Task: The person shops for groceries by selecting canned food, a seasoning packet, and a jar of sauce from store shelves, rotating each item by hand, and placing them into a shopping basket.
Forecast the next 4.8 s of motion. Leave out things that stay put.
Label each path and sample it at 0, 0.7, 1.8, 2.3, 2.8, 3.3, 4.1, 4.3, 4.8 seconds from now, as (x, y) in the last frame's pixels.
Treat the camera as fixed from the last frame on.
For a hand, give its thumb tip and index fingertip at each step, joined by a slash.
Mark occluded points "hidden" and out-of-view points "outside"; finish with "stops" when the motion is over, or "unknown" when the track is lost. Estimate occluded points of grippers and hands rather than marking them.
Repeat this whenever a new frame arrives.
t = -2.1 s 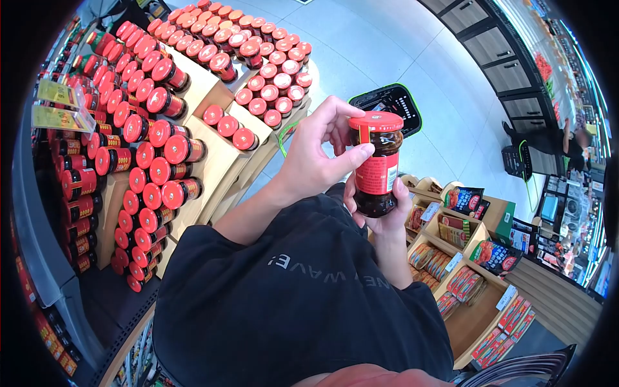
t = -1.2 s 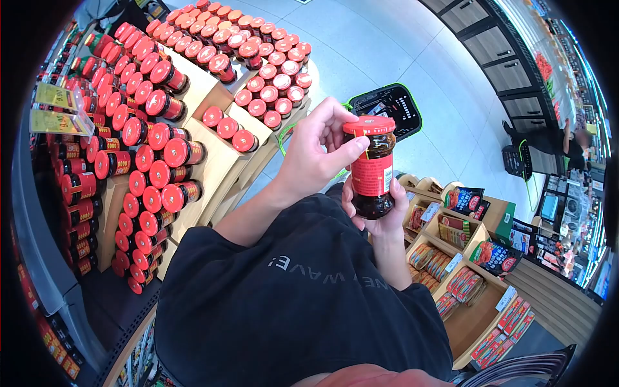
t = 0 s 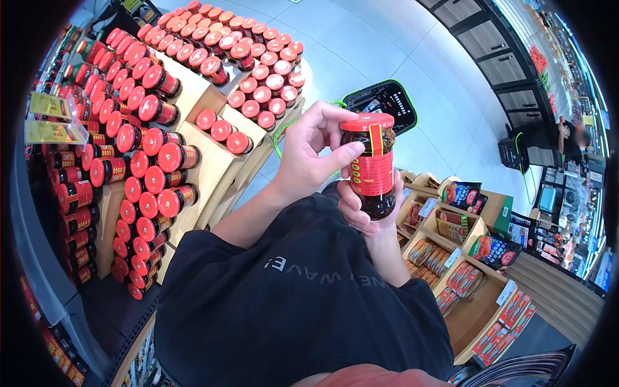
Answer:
left hand: (361, 148)/(354, 119) (351, 128)/(349, 103) (338, 115)/(351, 103) (332, 108)/(368, 107) unknown

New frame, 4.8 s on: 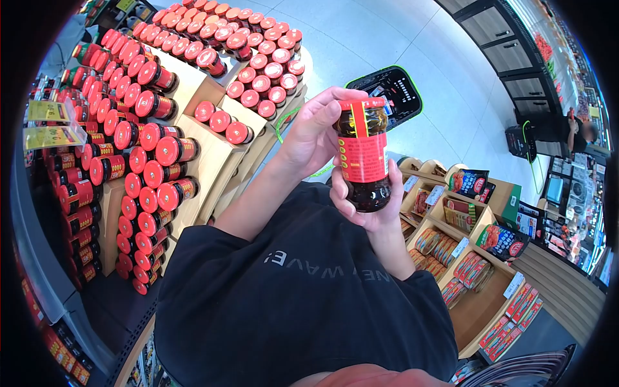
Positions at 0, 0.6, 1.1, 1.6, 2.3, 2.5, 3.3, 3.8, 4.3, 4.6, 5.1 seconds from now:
red-lidded chili sauce jar: (365, 155) (376, 168) (400, 145) (395, 106) (371, 109) stops
left hand: (333, 100)/(363, 97) (374, 195)/(397, 156) (385, 158)/(393, 139) (393, 133)/(389, 123) (403, 177)/(388, 170) (405, 178)/(391, 168) (352, 123)/(349, 115) (201, 93)/(186, 86) (137, 143)/(114, 145) (203, 65)/(184, 58) (216, 57)/(199, 48)
right hand: (397, 154)/(337, 159) (389, 171)/(366, 170) (396, 159)/(407, 139) (392, 114)/(399, 112) (365, 111)/(373, 108) (366, 112)/(375, 109) (389, 130)/(389, 129) (355, 145)/(355, 143) (339, 127)/(339, 122) (328, 137)/(328, 131) (362, 150)/(363, 145)

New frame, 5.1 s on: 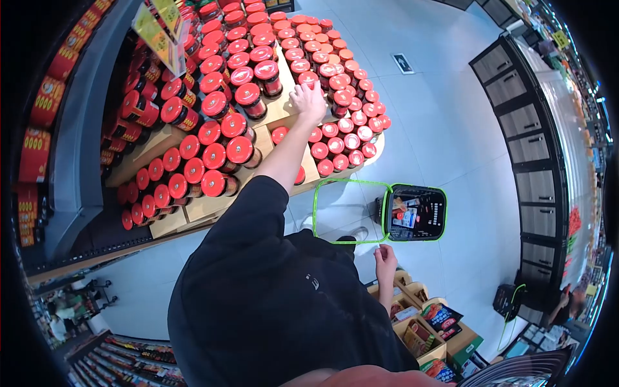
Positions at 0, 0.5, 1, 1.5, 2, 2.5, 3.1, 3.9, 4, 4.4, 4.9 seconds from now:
red-lidded chili sauce jar: (311, 101) (313, 102) (319, 103) (367, 197) (384, 215) (383, 230) (385, 233) (396, 241) (398, 242) (387, 227) (395, 240)
left hand: (322, 100)/(315, 83) (324, 104)/(321, 92) (327, 113)/(324, 96) (371, 181)/(369, 168) (398, 183)/(398, 173) (396, 193)/(405, 185) (399, 194)/(405, 185) (396, 225)/(415, 186) (399, 232)/(418, 188) (408, 218)/(399, 185) (405, 231)/(404, 193)
right hand: (377, 250)/(380, 246) (377, 244)/(380, 240) (383, 243)/(386, 239) (357, 222)/(384, 191) (391, 235)/(388, 207) (382, 258)/(394, 214) (385, 260)/(396, 216) (428, 255)/(377, 246) (428, 254)/(379, 255) (376, 252)/(397, 218) (414, 266)/(386, 230)

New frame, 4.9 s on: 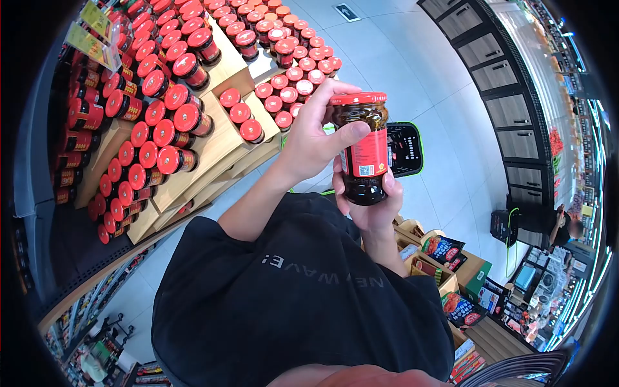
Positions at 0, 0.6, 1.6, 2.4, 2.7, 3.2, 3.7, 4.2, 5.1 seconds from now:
red-lidded chili sauce jar: (363, 149) (367, 150) (369, 147) (369, 145) (367, 144) (354, 130) (353, 134) (349, 136) (340, 138)
left hand: (368, 129)/(358, 95) (370, 130)/(360, 96) (365, 127)/(357, 95) (358, 120)/(363, 90) (355, 121)/(363, 87) (338, 102)/(346, 85) (325, 105)/(348, 77) (323, 101)/(352, 79) (336, 113)/(340, 88)
right hand: (395, 174)/(351, 145) (404, 173)/(354, 149) (403, 162)/(353, 144) (396, 172)/(357, 141) (380, 174)/(361, 137) (371, 168)/(399, 127) (382, 173)/(363, 137) (339, 181)/(377, 135) (330, 180)/(366, 130)

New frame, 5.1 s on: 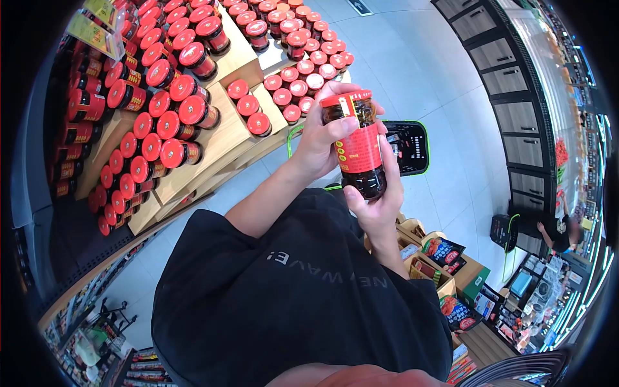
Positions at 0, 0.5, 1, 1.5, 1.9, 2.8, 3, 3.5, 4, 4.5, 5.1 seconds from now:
red-lidded chili sauce jar: (356, 145) (353, 148) (352, 150) (352, 151) (354, 153) (364, 156) (367, 157) (384, 171) (406, 198) (412, 168) (385, 159)
left hand: (355, 120)/(360, 91) (355, 121)/(358, 93) (355, 128)/(358, 94) (357, 127)/(355, 93) (359, 129)/(358, 97) (370, 145)/(366, 100) (371, 152)/(368, 102) (383, 178)/(396, 146) (387, 208)/(398, 186) (362, 200)/(356, 178) (374, 216)/(364, 206)
right hand: (343, 187)/(383, 138) (333, 191)/(379, 140) (334, 191)/(380, 142) (334, 189)/(379, 143) (336, 190)/(381, 145) (349, 191)/(391, 149) (352, 194)/(393, 150) (359, 210)/(385, 172) (384, 207)/(405, 186) (404, 174)/(413, 173) (378, 162)/(385, 160)

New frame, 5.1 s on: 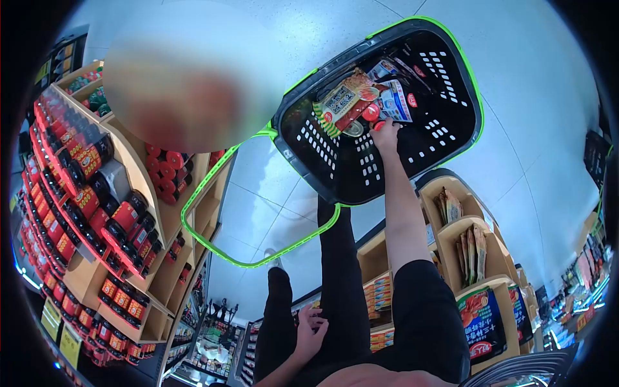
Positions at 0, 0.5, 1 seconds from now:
red-lidded chili sauce jar: (380, 128) (378, 128) (373, 280)
left hand: (326, 324)/(311, 306) (326, 321)/(314, 304) (282, 350)/(281, 340)
right hand: (370, 132)/(387, 119) (374, 136)/(382, 124) (385, 320)/(410, 317)

